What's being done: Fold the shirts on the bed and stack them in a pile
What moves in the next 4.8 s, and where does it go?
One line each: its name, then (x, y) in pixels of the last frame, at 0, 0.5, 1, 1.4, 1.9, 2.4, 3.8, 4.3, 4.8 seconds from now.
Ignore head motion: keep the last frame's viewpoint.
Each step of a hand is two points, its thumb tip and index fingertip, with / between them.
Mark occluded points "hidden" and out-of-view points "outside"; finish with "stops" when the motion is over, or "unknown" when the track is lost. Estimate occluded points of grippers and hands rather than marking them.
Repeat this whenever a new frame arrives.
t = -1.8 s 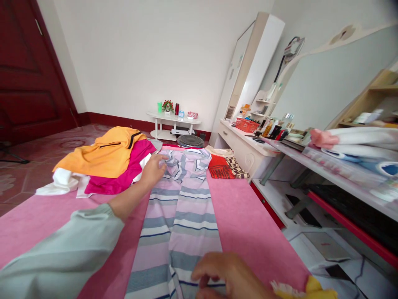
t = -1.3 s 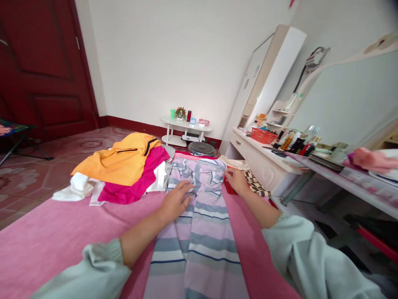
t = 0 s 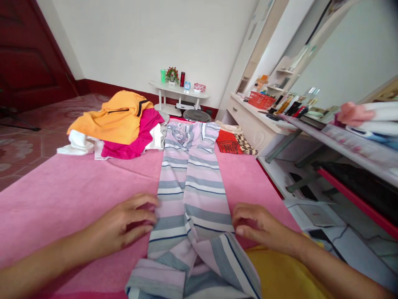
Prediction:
lilac and gray striped polo shirt: (190, 199) (191, 208) (192, 209) (194, 201) (190, 205) (189, 184) (188, 179) stops
left hand: (150, 225)/(158, 227) (136, 298)/(149, 296) outside (148, 218)/(175, 211) outside unknown
right hand: (236, 232)/(234, 228) (233, 272)/(224, 275) outside/(224, 293) (233, 234)/(213, 226) outside (211, 160)/(211, 157) (205, 138)/(206, 142) (207, 133)/(206, 136) (215, 129)/(211, 135)

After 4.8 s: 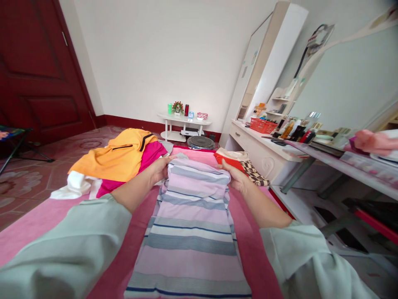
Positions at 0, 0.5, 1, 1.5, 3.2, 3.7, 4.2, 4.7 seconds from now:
left hand: (179, 158)/(179, 161) (175, 173)/(176, 166) unknown
right hand: (219, 162)/(214, 167) (215, 181)/(215, 175) (225, 172)/(225, 174) (227, 163)/(227, 158) (218, 168)/(219, 169) (217, 179)/(214, 169) (209, 197)/(212, 183) (198, 206)/(197, 196)

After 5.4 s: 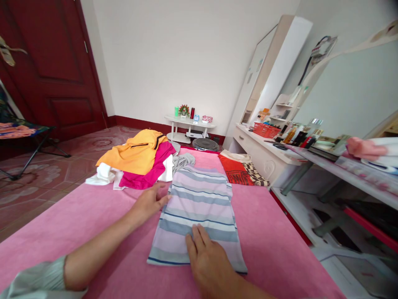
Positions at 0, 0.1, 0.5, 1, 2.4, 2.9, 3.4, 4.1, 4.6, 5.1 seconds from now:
lilac and gray striped polo shirt: (198, 212) (198, 211) (197, 206) (195, 216) (182, 188) (225, 224) (229, 238) (214, 216) (244, 210) (248, 137)
left hand: (171, 194)/(169, 185) (171, 197)/(171, 188) (167, 199)/(166, 190) (176, 215)/(176, 209) (166, 178)/(166, 180) (258, 292)/(264, 268) (194, 244)/(193, 228) outside (193, 224)/(199, 227) (192, 225)/(196, 231)
right hand: (189, 260)/(185, 235) (187, 252)/(181, 233) (192, 235)/(182, 228) (199, 223)/(197, 216) (197, 158)/(199, 156) (238, 192)/(240, 194) unknown

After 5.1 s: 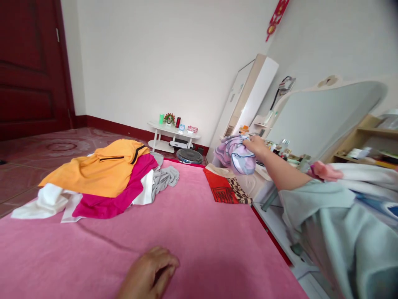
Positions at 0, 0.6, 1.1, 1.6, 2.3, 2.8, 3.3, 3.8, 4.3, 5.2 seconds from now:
lilac and gray striped polo shirt: (235, 154) (223, 186) (223, 187) (222, 185) (235, 193) stops
orange shirt with black trim: (101, 170) (101, 170) (101, 170) (101, 170) (101, 170) (101, 170) (88, 171) (138, 220) (181, 238) hidden
right hand: (242, 145)/(240, 148) (239, 188)/(241, 185) (240, 189)/(245, 193) (231, 185)/(233, 179) (186, 231)/(186, 211) (172, 256)/(170, 235) (172, 258)/(171, 237) (186, 242)/(188, 223) (255, 206)/(255, 202) (196, 246)/(190, 214)

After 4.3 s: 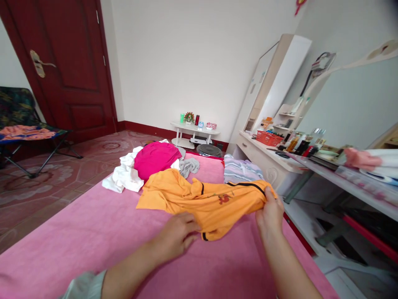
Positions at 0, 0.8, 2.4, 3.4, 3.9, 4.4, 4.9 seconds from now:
orange shirt with black trim: (202, 202) hidden (200, 232) (210, 213) (208, 207) (205, 218) (200, 210)
right hand: (265, 186)/(266, 184) (213, 212)/(209, 189) (247, 188)/(247, 184) (250, 186)/(252, 184) (219, 247)/(216, 236) (245, 247)/(236, 242) (245, 259)/(242, 244)

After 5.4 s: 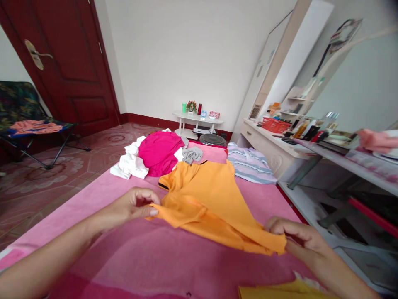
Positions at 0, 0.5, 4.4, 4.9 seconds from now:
orange shirt with black trim: (208, 203) (199, 228) (198, 244) (200, 233)
left hand: (160, 211)/(156, 213) (138, 279)/(144, 275) unknown
right hand: (273, 238)/(278, 250) outside/(265, 298) (277, 281)/(287, 294) (247, 202)/(253, 209)

